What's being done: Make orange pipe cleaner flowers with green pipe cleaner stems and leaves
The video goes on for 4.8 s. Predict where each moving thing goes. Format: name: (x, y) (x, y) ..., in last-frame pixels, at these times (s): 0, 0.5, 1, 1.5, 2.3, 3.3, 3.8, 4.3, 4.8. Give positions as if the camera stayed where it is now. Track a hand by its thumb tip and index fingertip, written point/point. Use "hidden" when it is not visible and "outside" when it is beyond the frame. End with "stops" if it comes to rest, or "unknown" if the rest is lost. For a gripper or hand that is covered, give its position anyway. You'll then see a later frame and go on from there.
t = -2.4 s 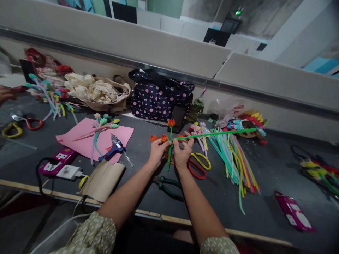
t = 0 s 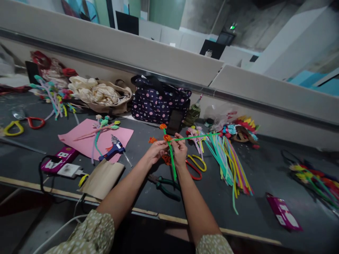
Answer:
long green pipe cleaner: (195, 138) (193, 139) (183, 127) (181, 129) (179, 121) (202, 129) (207, 134) (199, 136) (191, 137)
left hand: (170, 145)/(168, 146) (170, 144)/(168, 145) (168, 143)/(166, 144) (168, 142)/(167, 142) (170, 143)/(169, 141) (170, 143)/(169, 143) (169, 143)/(168, 143) (166, 142)/(159, 130) (170, 144)/(169, 144)

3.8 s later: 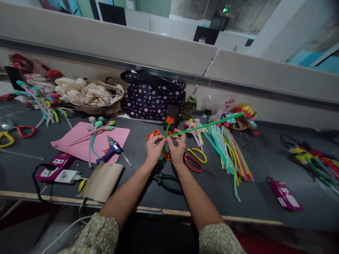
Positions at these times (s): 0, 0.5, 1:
long green pipe cleaner: (204, 126) (196, 129) (189, 131)
left hand: (166, 139)/(166, 139) (163, 138)/(155, 127) (168, 140)/(167, 140)

